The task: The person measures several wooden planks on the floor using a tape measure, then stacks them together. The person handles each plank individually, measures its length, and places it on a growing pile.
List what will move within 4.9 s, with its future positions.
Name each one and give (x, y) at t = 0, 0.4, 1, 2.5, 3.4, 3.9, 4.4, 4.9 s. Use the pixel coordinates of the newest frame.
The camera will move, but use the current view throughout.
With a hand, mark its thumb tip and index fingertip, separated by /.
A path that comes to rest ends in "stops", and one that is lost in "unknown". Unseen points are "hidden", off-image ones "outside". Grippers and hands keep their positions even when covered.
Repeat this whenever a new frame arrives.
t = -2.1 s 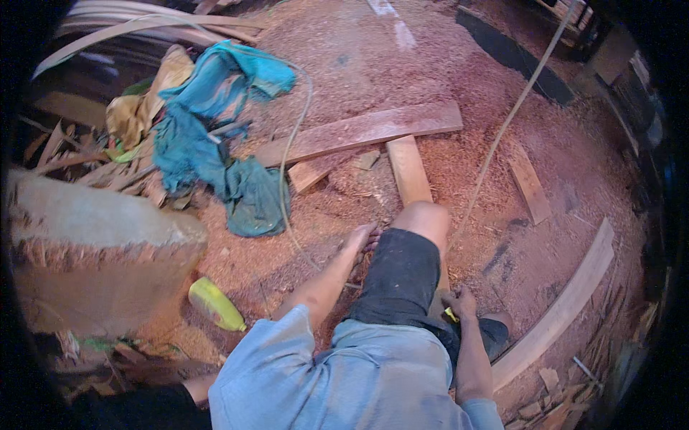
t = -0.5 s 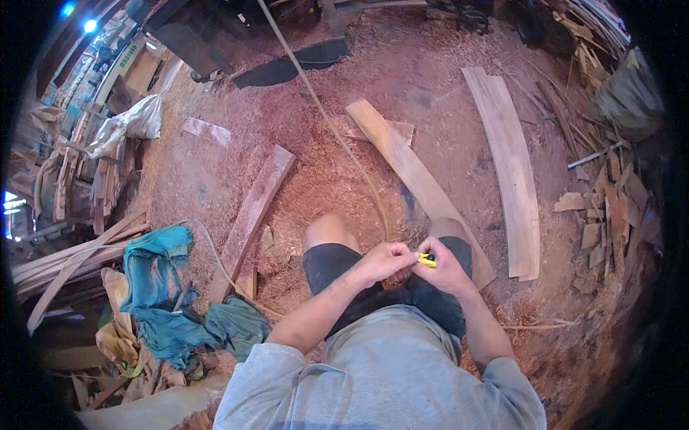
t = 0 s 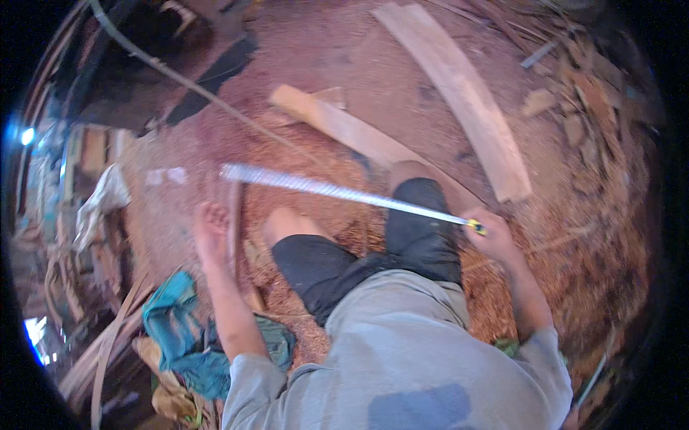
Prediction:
yellow tape measure: (476, 227) (409, 141) (482, 201) (481, 218) (326, 245) (338, 235) (366, 187) (368, 187)
left hand: (203, 208)/(209, 204) (295, 227)/(274, 216) (282, 230)/(266, 221) (290, 231)/(277, 218) (312, 219)/(321, 217) (334, 208)/(337, 216) (366, 163)/(366, 170) (362, 163)/(364, 171)
right hand: (468, 225)/(466, 219) (404, 145)/(406, 142) (475, 202)/(477, 196) (475, 217)/(476, 210) (415, 172)/(423, 161) (372, 181)/(378, 175) stops

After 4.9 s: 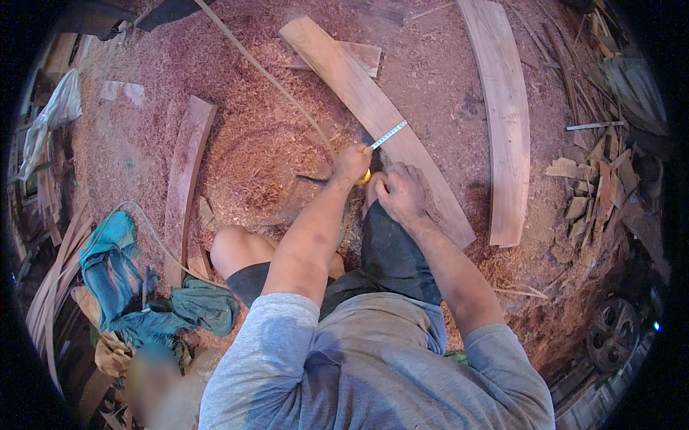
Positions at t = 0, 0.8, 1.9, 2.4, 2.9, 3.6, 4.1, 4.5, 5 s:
yellow tape measure: (365, 176) (228, 243) (254, 318) (252, 272) (323, 234) (334, 222) (343, 223) (404, 223) (284, 263)
pale curved wooden plank: (385, 125) (379, 123) (456, 102) (456, 102) (456, 102) (456, 102) (456, 102) (456, 102) hidden
pinkish curved wooden plank: (355, 58) (355, 58) (293, 60) (397, 134) (395, 196) (387, 206) (388, 201) (432, 200) (467, 111)
left hand: (369, 147)/(366, 154) (214, 202)/(225, 207) (234, 288)/(251, 293) (234, 238)/(249, 245) (337, 198)/(338, 213) (350, 191)/(348, 202) (354, 188)/(358, 201) (410, 182)/(419, 197) (280, 218)/(292, 232)
right hand: (382, 184)/(391, 179) (378, 151)/(394, 132) (362, 76)/(361, 53) (510, 241)/(507, 207) (494, 284)/(454, 282) (486, 287)/(445, 284) (487, 283)/(449, 279) (468, 351)/(466, 319) (446, 190)/(473, 180)

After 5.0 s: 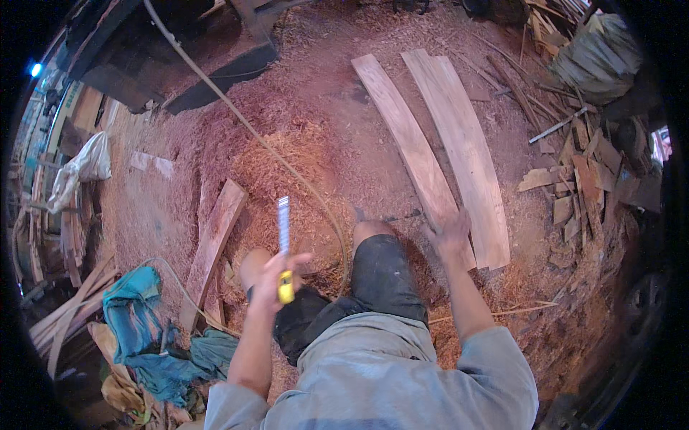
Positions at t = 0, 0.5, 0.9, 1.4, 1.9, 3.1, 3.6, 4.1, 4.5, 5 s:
yellow tape measure: (285, 287) (261, 342) (259, 378) (245, 358) (232, 364) (251, 301) (228, 294) (236, 257) (229, 302) (247, 323)
pinkish curved wooden plank: (418, 156) (413, 141) (407, 146) stops
reddish grained wooden plank: (210, 249) (210, 249) (210, 249) (211, 263) (237, 263) (267, 265) (272, 270) (333, 176) (362, 141) (361, 144)
left hand: (282, 253)/(291, 264) (238, 319)/(251, 326) (238, 360)/(253, 363) (234, 337)/(248, 345) (222, 347)/(234, 353) (244, 280)/(252, 288) (218, 275)/(223, 280) (233, 226)/(242, 238) (220, 276)/(231, 286) (232, 314)/(239, 312)
right hand: (426, 229)/(449, 216) (420, 197)/(438, 189) (431, 194)/(450, 181) (253, 226)/(241, 217) (315, 231)/(315, 223) (334, 269)/(353, 261) (307, 299)/(311, 274) (366, 250)/(392, 224) (372, 178)/(388, 158) (323, 215)/(325, 210)

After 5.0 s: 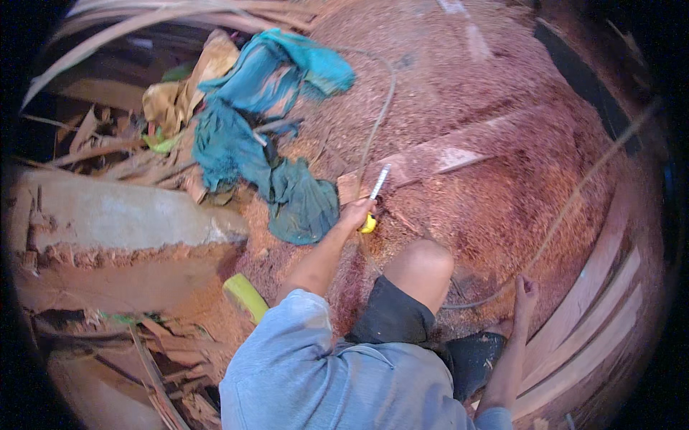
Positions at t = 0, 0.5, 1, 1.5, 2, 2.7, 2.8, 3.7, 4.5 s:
yellow tape measure: (368, 224) (344, 213) (383, 225) (325, 252) (327, 234) (471, 311) (470, 330) (559, 353) (457, 416)
wide light wooden plank: (441, 159) (441, 159) (505, 193) (538, 193) (517, 194) (492, 325) (492, 317) (558, 342) (554, 338)
left hand: (371, 202)/(376, 209) (344, 193)/(347, 203) (398, 206)/(396, 220) (342, 242)/(336, 245) (333, 207)/(335, 223) (493, 287)/(494, 299) (496, 304)/(489, 319) (579, 347)/(569, 353) (611, 274)/(606, 273)
right hand: (520, 278)/(522, 275) (431, 238)/(434, 240) (445, 251)/(444, 244) (476, 284)/(489, 283) (476, 255)/(488, 257) (422, 424)/(442, 424) (419, 421)/(433, 425) (505, 399)/(514, 408) (461, 408)/(466, 408)

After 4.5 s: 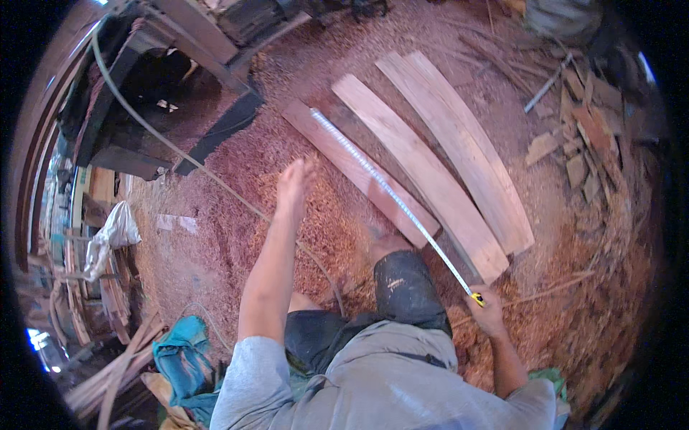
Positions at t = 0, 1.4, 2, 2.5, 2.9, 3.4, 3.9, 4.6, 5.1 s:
yellow tape measure: (478, 299) (497, 256) (513, 285) (388, 295) (340, 312) (342, 310) (345, 315) hidden hidden
long tan curved wooden plank: (461, 148) (461, 148) (461, 148) (461, 148) (462, 147) (455, 152) (447, 148) (453, 186) (450, 191)
left hand: (301, 163)/(311, 162) (278, 283)/(271, 276) (271, 280)/(264, 272) (378, 267)/(388, 266) (335, 290)/(341, 292) (334, 289)/(341, 291) (337, 290)/(347, 291) (408, 288)/(413, 263) (436, 280)/(463, 248)
right hand: (468, 296)/(471, 289) (493, 255)/(497, 253) (511, 283)/(513, 279) (396, 302)/(404, 288) (502, 225)/(516, 221) (494, 234)/(506, 233) (493, 246)/(506, 248) (483, 273)/(467, 285) (476, 272)/(459, 281)

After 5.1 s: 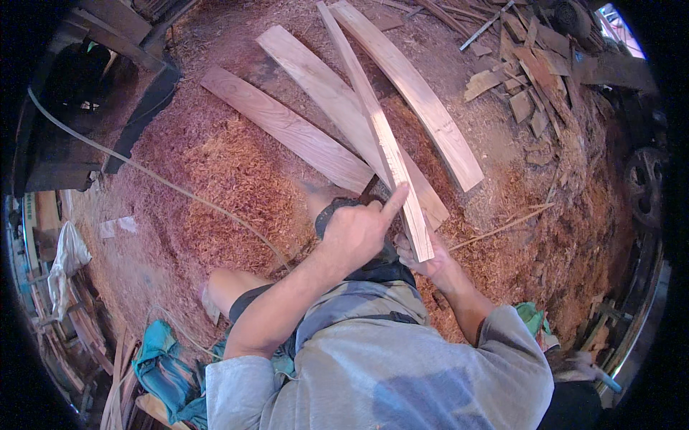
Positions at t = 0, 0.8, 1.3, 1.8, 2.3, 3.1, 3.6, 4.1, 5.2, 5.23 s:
yellow tape measure: hidden (326, 192) (322, 183) (309, 201) (376, 179) outside outside (264, 148) hidden hidden
long tan curved wooden plank: (379, 129) (361, 57) (362, 47) (344, 102) (374, 106) outside outside outside stops
left hand: (379, 225)/(402, 185) (378, 166)/(331, 98) (377, 151)/(323, 83) (306, 138)/(330, 140) (387, 143)/(395, 151) outside outside (250, 116)/(267, 118) (274, 218)/(271, 220) (272, 216)/(271, 219)
right hand: (424, 210)/(407, 223) (411, 120)/(359, 110) (412, 110)/(362, 100) (412, 191)/(379, 174) (453, 210)/(438, 191) (366, 5)/outside outside outside stops

